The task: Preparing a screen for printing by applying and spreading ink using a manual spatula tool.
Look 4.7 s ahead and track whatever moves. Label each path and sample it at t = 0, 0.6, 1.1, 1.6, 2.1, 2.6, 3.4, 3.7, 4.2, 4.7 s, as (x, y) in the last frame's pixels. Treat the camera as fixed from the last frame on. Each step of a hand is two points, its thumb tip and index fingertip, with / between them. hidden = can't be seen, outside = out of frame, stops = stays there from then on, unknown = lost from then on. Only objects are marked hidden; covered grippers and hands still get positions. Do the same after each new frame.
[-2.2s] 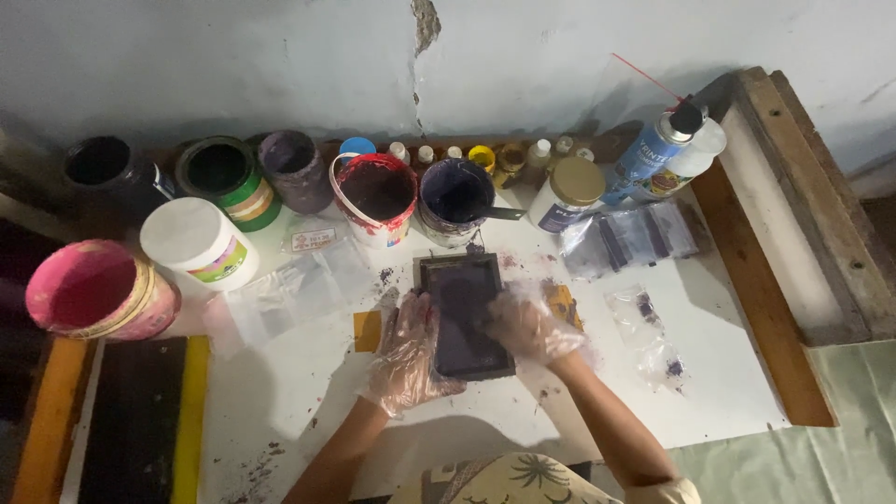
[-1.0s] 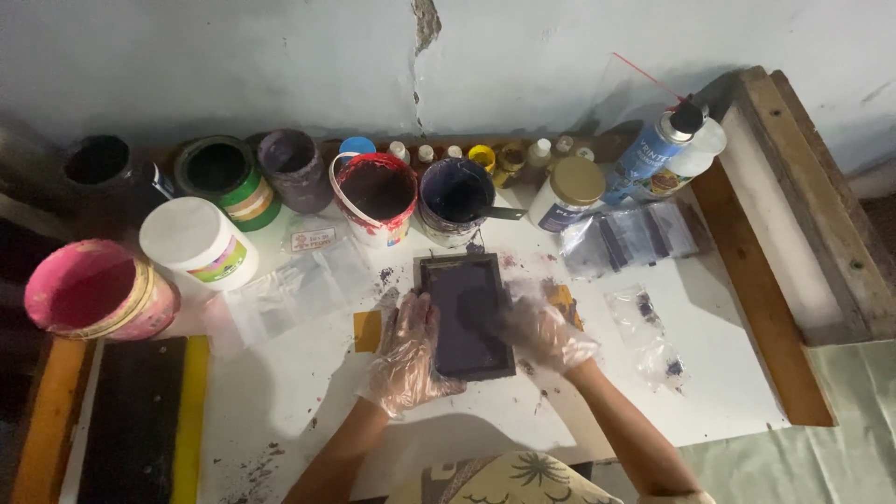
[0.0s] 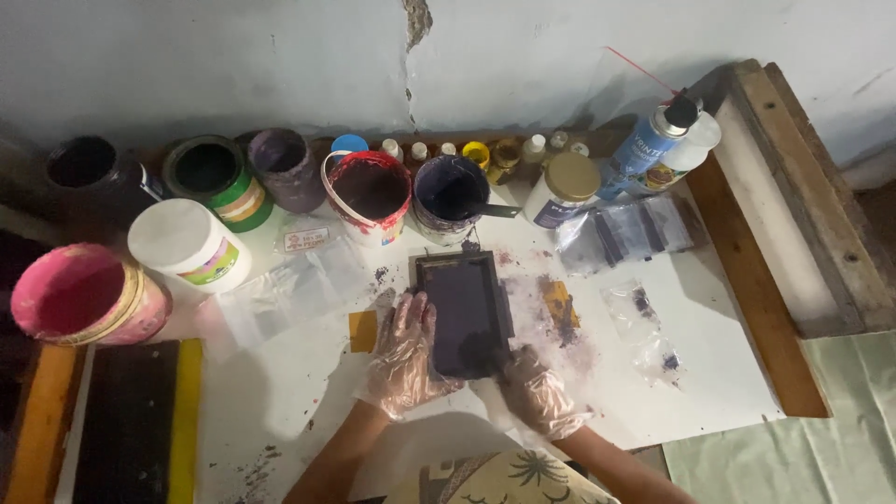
small dark squeegee spatula: (496, 361) (473, 360) (475, 326) (471, 306) (465, 297) (470, 277) (488, 341) (480, 284) (485, 348) (465, 292)
left hand: (462, 382)/(430, 305) (438, 360)/(429, 307) (457, 392)/(428, 310) stops
right hand: (500, 369)/(498, 357) (484, 353)/(472, 348) (459, 331)/(476, 339) (455, 316)/(467, 323) (446, 300)/(462, 309) (460, 287)/(475, 289) (489, 336)/(491, 337) (471, 291)/(479, 286) (492, 345)/(488, 334) (450, 302)/(468, 293)

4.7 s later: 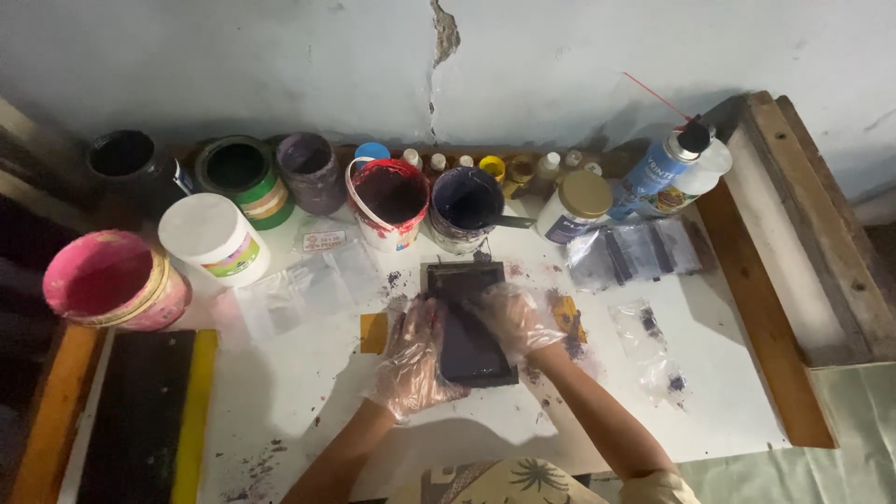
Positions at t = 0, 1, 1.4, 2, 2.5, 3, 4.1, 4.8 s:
small ink-covered screen printing frame: (469, 323) (469, 323) (469, 323) (469, 323) (469, 323) (467, 325) (514, 315) (413, 326)
small dark squeegee spatula: (475, 301) (474, 302) (485, 358) (485, 369) (430, 380) stops
left hand: (463, 394)/(440, 311) (464, 395)/(438, 315) (464, 392)/(440, 312) (459, 374)/(422, 295) (396, 337)/(391, 297) (393, 342)/(394, 313) (389, 343)/(389, 316) (382, 340)/(372, 321)
right hand: (460, 310)/(477, 302) (477, 317)/(477, 303) (485, 358)/(481, 344) (486, 388)/(479, 376) (501, 344)/(516, 344) (511, 350)/(519, 356) (550, 355)/(560, 358) (445, 359)/(462, 356)

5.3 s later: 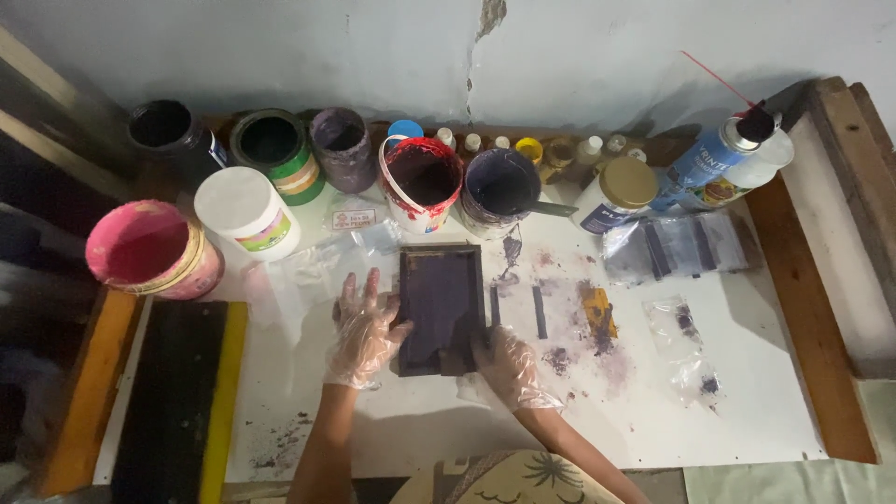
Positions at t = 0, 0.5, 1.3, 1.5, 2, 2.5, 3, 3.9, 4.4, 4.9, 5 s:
small dark squeegee spatula: (454, 363) (454, 363) (454, 363) (454, 363) (454, 363) (454, 363) (454, 363) (463, 326) (441, 342) (448, 352) (457, 321)
pack of clear plastic bags with red label: (332, 263) (332, 263) (324, 265) (321, 260) (311, 250) stops
left hand: (411, 323)/(399, 300) (402, 310)/(386, 283) (358, 289)/(357, 275) (347, 279)/(352, 269) (355, 253)/(338, 240) (396, 301)/(390, 273) (427, 377)/(402, 282) (424, 381)/(405, 289) stops
right hand: (473, 343)/(488, 345) (465, 343)/(484, 340) (493, 340)/(502, 334) (497, 343)/(507, 336) (495, 335)/(501, 343) (481, 342)/(495, 350) (453, 360)/(485, 347) (465, 350)/(475, 339) (435, 349)/(447, 346) (446, 338)/(456, 329) (451, 326)/(461, 318)

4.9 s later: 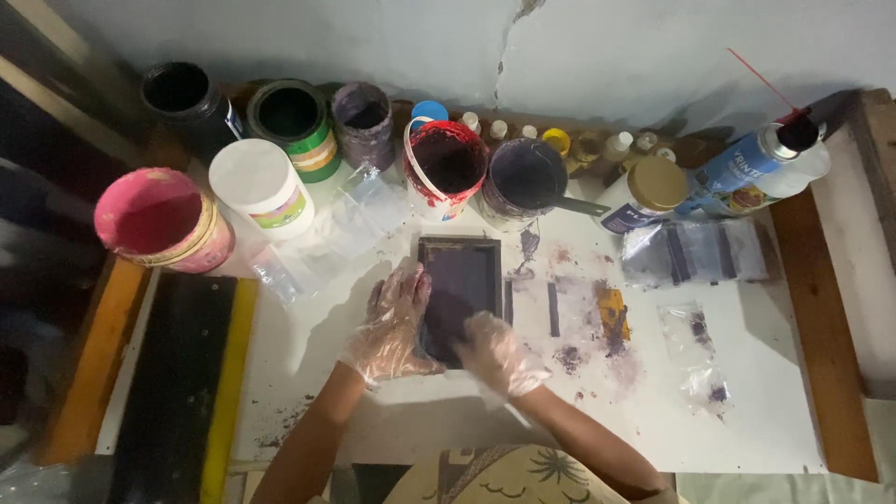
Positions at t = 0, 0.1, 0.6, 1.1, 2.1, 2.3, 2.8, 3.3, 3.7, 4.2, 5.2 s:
small dark squeegee spatula: (461, 343) (471, 313) (473, 284) (470, 278) (468, 329) (475, 316) (476, 318) (483, 270) (480, 336) (463, 311) (474, 281)
right hand: (458, 329)/(468, 320) (464, 317)/(474, 309) (465, 293)/(477, 292) (467, 280)/(483, 270) (474, 343)/(476, 332) (478, 333)/(478, 308) (480, 322)/(483, 318) (478, 282)/(485, 271) (492, 342)/(489, 337) (466, 320)/(472, 323) (468, 294)/(477, 291)

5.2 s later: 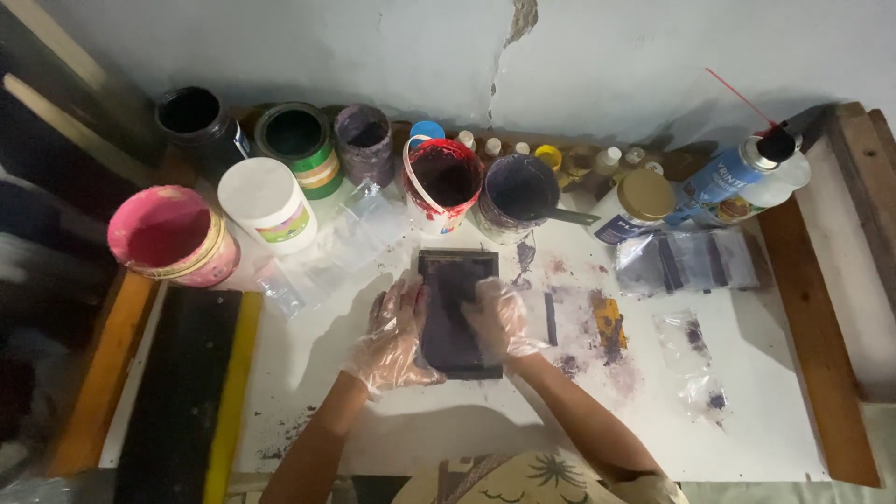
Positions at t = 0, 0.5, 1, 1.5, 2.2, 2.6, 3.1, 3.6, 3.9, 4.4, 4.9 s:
small dark squeegee spatula: (472, 295) (464, 290) (457, 302) (475, 285) (467, 362) (470, 367) (461, 369) stops
left hand: (437, 384)/(425, 290) (420, 387)/(428, 288) (432, 390)/(426, 291) (439, 386)/(425, 292) (440, 386)/(425, 294) (453, 359)/(426, 275) (432, 329)/(403, 321) (430, 321)/(404, 320) (429, 323)/(405, 326) (426, 319)/(404, 323) (422, 316)/(400, 322)
right hand: (467, 307)/(475, 305) (460, 298)/(470, 290) (461, 325)/(469, 316) (468, 304)/(478, 288) (474, 375)/(480, 370) (451, 388)/(472, 374) (529, 334)/(539, 319) (612, 310)/(606, 308) (580, 305)/(578, 296) (578, 312)/(593, 292) (578, 307)/(589, 291)

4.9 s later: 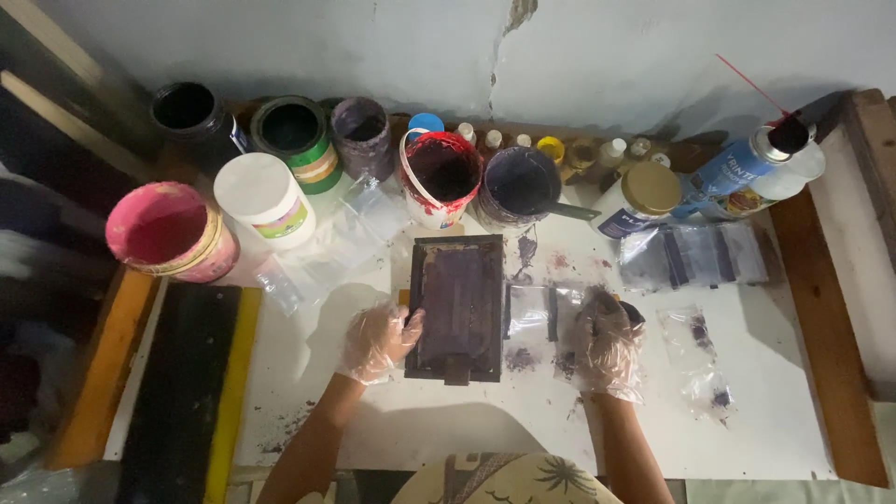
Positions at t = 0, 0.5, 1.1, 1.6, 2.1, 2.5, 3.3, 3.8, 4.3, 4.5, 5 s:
small ink-covered screen printing frame: (456, 307) (426, 302) (364, 348) (241, 404) (197, 423) (207, 426) (233, 406) (233, 406) (233, 406) (233, 406) hidden
clear plastic strip with dark printed stripes: (519, 311) (519, 311) (519, 311) (519, 311) (519, 311) (519, 311) (513, 318) (507, 314) (518, 306) (554, 295) (717, 268)
left hand: (423, 314)/(401, 319) (395, 308)/(371, 317) (332, 356)/(304, 372) (199, 414)/(180, 445) (149, 434)/(128, 406) (161, 417)/(132, 452) (448, 313)/(425, 290) (447, 307)/(436, 301) (455, 299)/(443, 293) (493, 292)/(479, 286) (651, 260)/(642, 238)
right hand: (582, 305)/(593, 288) (613, 309)/(609, 313) (466, 355)/(463, 363) (294, 439)/(305, 414) (265, 496)/(243, 484) (374, 405)/(359, 418) (630, 293)/(624, 289) (590, 300)/(604, 284) (617, 302)/(628, 301) (675, 291)/(680, 278) (843, 267)/(857, 273)

